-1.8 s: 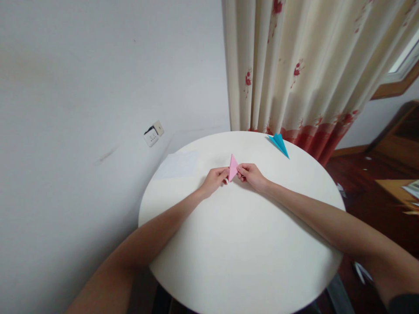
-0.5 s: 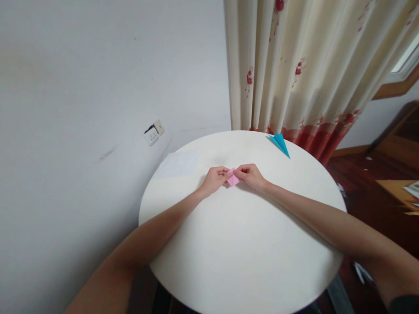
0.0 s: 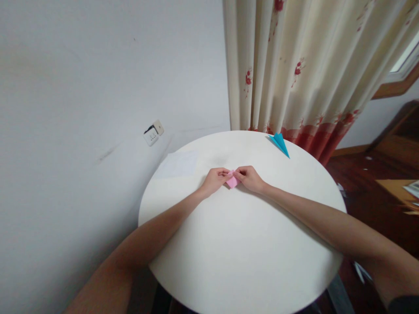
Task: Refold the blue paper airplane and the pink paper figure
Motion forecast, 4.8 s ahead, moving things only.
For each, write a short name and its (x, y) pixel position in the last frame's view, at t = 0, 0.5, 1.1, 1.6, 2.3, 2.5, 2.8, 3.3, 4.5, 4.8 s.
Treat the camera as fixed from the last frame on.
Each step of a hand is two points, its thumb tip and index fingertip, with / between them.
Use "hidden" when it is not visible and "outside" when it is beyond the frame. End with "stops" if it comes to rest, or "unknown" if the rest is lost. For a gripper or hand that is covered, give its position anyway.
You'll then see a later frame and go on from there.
pink folded paper boat: (232, 180) (231, 177) (231, 174) (230, 176) (232, 173) (234, 171) (234, 174) (233, 182) (232, 186) (231, 182)
left hand: (236, 175)/(234, 175) (235, 174)/(232, 177) (235, 173)/(232, 178) (234, 174)/(230, 180) (231, 171)/(228, 177) (231, 172)/(229, 178) (227, 167)/(225, 171) (235, 178)/(232, 180) (234, 179)/(231, 183) (231, 177)/(230, 180)

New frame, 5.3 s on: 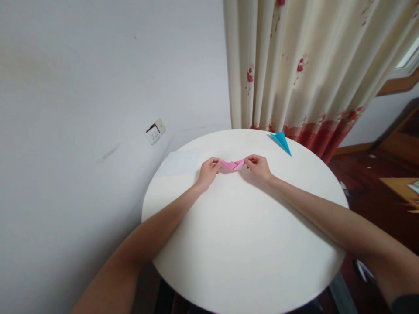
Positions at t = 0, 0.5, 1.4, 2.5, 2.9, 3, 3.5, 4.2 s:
pink folded paper boat: (232, 166) (231, 164) (232, 170) (233, 169) (233, 170) (233, 170) (232, 168) (271, 144)
left hand: (223, 162)/(223, 163) (222, 163)/(220, 164) (230, 173)/(232, 166) (225, 171)/(229, 171) (225, 171)/(229, 172) (223, 171)/(228, 172) (219, 168)/(225, 160) (220, 169)/(226, 163)
right hand: (244, 160)/(244, 163) (246, 160)/(245, 162) (239, 169)/(239, 168) (240, 173)/(232, 169) (241, 171)/(237, 167) (241, 171)/(239, 169) (241, 170)/(239, 173) (276, 148)/(274, 149)

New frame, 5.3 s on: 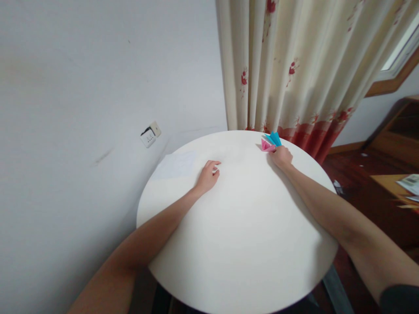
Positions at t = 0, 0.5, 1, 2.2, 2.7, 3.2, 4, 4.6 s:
white sheet of paper: (175, 166) (175, 166) (175, 166) (175, 166) (177, 166) (207, 172) (227, 185) (228, 184)
left hand: (217, 171)/(222, 165) (218, 171)/(223, 166) (219, 171)/(223, 167) (196, 162)/(199, 158) (178, 164)/(177, 159) (209, 172)/(208, 165) (226, 195)/(233, 178) (226, 188)/(225, 167)
right hand: (271, 152)/(273, 154) (271, 151)/(272, 153) (268, 152)/(272, 154) (243, 171)/(242, 174) (244, 171)/(241, 172) unknown

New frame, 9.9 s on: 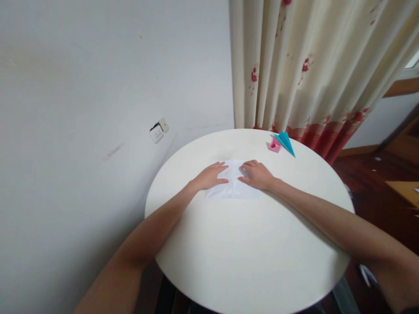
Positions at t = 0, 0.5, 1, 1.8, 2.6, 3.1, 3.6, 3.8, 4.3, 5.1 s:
white sheet of paper: (234, 179) (234, 177) (234, 177) (234, 178) (233, 177) (235, 171) (237, 165) (237, 163) (234, 162) (242, 178)
left hand: (228, 182)/(228, 167) (217, 169)/(216, 163) (220, 181)/(220, 168) (219, 184)/(220, 168) (230, 171)/(229, 174) (223, 164)/(221, 168) (217, 160)/(215, 152) (215, 158)/(213, 151) (225, 157)/(224, 154) (232, 178)/(235, 176)
right hand: (239, 179)/(241, 169) (253, 165)/(253, 161) (247, 172)/(247, 164) (247, 181)/(245, 168) (244, 165)/(247, 168) (249, 154)/(255, 161) (253, 156)/(257, 160) (254, 155)/(258, 159) (241, 173)/(238, 175) (243, 171)/(237, 164)

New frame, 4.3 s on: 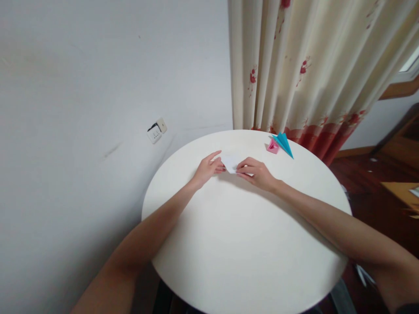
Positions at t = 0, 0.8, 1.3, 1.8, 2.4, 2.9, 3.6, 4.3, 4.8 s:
white sheet of paper: (232, 163) (240, 179) (238, 177) (239, 171) (238, 170) (235, 166) (235, 160) (243, 167) (238, 175)
left hand: (224, 158)/(223, 154) (231, 179)/(234, 177) (232, 174)/(235, 167) (234, 187)/(234, 169) (223, 176)/(229, 167) (219, 166)/(223, 158) (214, 164)/(224, 153) (231, 178)/(236, 162) (223, 173)/(224, 170)
right hand: (239, 174)/(237, 176) (241, 172)/(236, 165) (251, 162)/(250, 157) (254, 163)/(254, 155) (252, 160)/(251, 156) (246, 165)/(242, 159) (254, 153)/(250, 153) (257, 154)/(256, 150) (253, 165)/(253, 159)

